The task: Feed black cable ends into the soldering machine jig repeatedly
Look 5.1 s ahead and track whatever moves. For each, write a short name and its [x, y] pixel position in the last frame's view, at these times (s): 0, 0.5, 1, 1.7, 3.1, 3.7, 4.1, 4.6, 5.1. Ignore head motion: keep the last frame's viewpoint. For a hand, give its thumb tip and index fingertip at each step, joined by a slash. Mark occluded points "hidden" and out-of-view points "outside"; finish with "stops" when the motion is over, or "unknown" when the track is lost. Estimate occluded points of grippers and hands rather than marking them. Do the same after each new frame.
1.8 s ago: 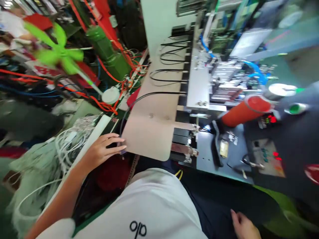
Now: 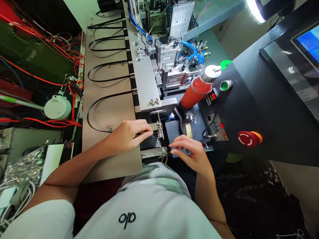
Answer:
black cable: [89, 112] [95, 111] [97, 109] [95, 113] [92, 113] [86, 112] [88, 113] [92, 110] [99, 107]
left hand: [151, 133]/[150, 137] [159, 137]/[157, 140] [159, 136]/[158, 140] [162, 131]/[160, 136] [155, 124]/[155, 130] [154, 130]/[157, 128] [151, 129]/[155, 127] [149, 129]/[152, 128] [144, 128]/[143, 132]
right hand: [171, 147]/[167, 145] [170, 152]/[165, 151] [171, 147]/[169, 146] [170, 131]/[169, 136] [164, 121]/[165, 130] [163, 122]/[165, 131] [171, 122]/[167, 127] [185, 126]/[179, 124] [204, 142]/[201, 145]

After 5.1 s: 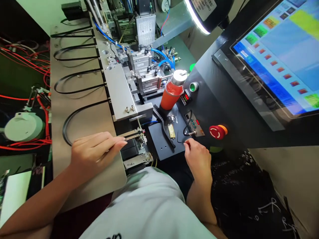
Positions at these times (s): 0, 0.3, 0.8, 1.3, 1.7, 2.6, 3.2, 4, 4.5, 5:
black cable: [65, 124] [67, 125] [67, 126] [58, 114] stops
small black hex key: [178, 140] [178, 140] [184, 141] [168, 159] [165, 152] [164, 153] [164, 152] [174, 148] [179, 147] hidden
left hand: [121, 140]/[120, 143] [116, 137]/[120, 141] [128, 141]/[128, 144] [155, 158]/[149, 154] [154, 157]/[148, 155] [155, 158]/[149, 156] [155, 158]/[148, 156] outside [26, 177]/[21, 194] [58, 133]/[68, 136]
right hand: [186, 142]/[184, 145] [187, 141]/[185, 141] [185, 145]/[182, 147] [172, 151]/[168, 151] [169, 147]/[164, 146] [166, 148]/[165, 154] [167, 148]/[165, 153] unknown

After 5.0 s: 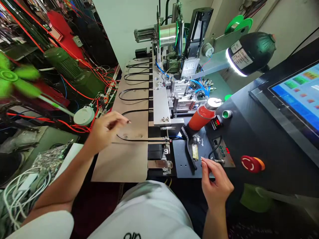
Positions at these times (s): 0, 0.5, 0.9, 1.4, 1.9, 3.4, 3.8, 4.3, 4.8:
black cable: [94, 136] [115, 143] [115, 147] [116, 140] stops
left hand: [126, 120]/[127, 124] [164, 147]/[163, 150] [171, 163]/[166, 170] [172, 152]/[173, 155] [172, 145]/[169, 150] [164, 138]/[162, 143] [163, 141]/[168, 141] [160, 140]/[159, 140] [160, 140]/[159, 141]
right hand: [203, 163]/[200, 159] [183, 163]/[179, 162] [176, 168]/[172, 167] [176, 154]/[175, 157] [178, 145]/[178, 154] [171, 136]/[172, 145] [171, 136]/[171, 145] [176, 143]/[169, 139] [175, 168]/[171, 164]

